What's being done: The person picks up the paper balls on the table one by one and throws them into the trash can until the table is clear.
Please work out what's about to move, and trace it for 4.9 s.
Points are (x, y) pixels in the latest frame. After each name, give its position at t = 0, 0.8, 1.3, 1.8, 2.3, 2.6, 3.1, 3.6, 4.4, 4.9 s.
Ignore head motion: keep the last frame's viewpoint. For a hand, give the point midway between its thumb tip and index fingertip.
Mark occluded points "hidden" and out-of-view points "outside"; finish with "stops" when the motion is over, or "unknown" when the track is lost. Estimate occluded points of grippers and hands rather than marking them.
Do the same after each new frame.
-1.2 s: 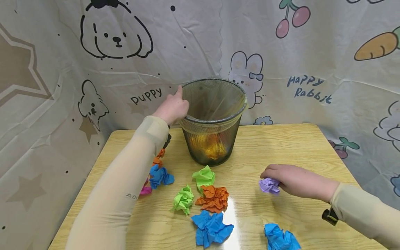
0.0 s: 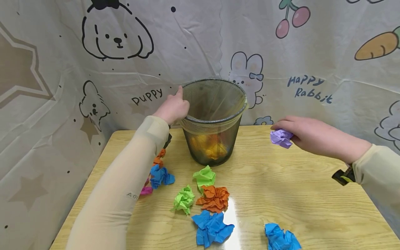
purple paper ball: (281, 138) (281, 105) (262, 90) (235, 86) (219, 91) (215, 94) (203, 120) stops
right hand: (273, 134) (273, 104) (255, 90) (232, 86) (218, 90) (215, 93) (210, 90) (208, 92) unknown

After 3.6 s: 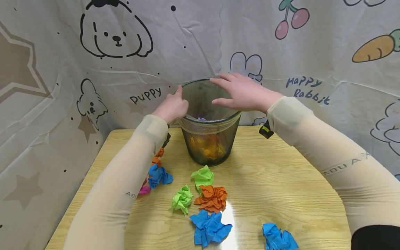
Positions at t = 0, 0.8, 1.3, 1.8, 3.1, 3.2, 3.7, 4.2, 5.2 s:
blue paper ball: (280, 238) (280, 238) (280, 238) (280, 238) (273, 237) (272, 236) (267, 229) (266, 227) (257, 192)

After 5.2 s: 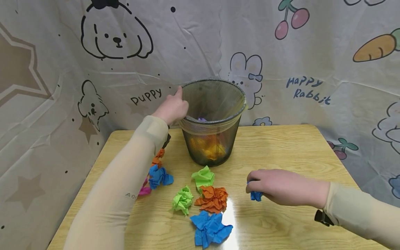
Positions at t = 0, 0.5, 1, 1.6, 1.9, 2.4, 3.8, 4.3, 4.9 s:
blue paper ball: (257, 192) (255, 173) (256, 145) (253, 120) (249, 110) (237, 92) (218, 100) (219, 118) (219, 118)
right hand: (247, 191) (245, 172) (247, 145) (244, 122) (241, 110) (229, 93) (211, 95) (206, 96) (206, 115)

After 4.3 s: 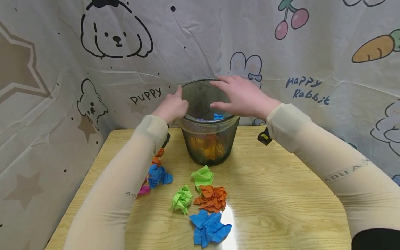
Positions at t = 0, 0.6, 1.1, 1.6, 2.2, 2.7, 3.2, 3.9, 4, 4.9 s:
blue paper ball: (209, 228) (209, 228) (209, 228) (209, 228) (209, 228) (208, 229) (208, 230) (212, 234) (212, 234) (215, 203)
right hand: (206, 95) (206, 114) (211, 145) (209, 186) (207, 224) (204, 231) (203, 232) (207, 229) (207, 229) (209, 200)

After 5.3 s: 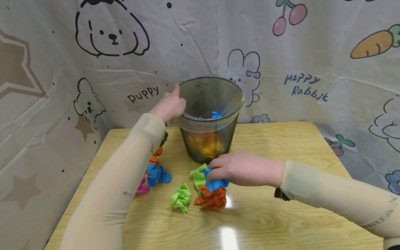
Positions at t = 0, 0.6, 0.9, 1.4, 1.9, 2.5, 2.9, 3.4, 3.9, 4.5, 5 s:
blue paper ball: (215, 180) (216, 137) (212, 118) (215, 96) (214, 88) (215, 116) stops
right hand: (211, 176) (212, 140) (209, 122) (211, 101) (209, 91) (205, 92) (205, 91) (205, 96) (206, 117) (206, 158) (206, 182)

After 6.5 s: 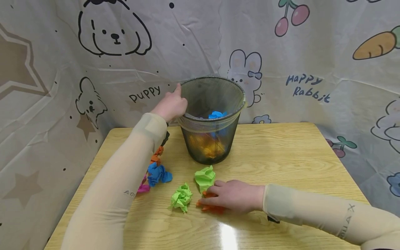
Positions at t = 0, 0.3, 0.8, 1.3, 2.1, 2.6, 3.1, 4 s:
orange paper ball: (211, 203) (213, 204) (216, 204) (216, 203) (218, 178) (220, 158) (225, 130) (226, 86)
right hand: (202, 202) (204, 203) (209, 207) (209, 205) (211, 179) (214, 164) (219, 137) (218, 92)

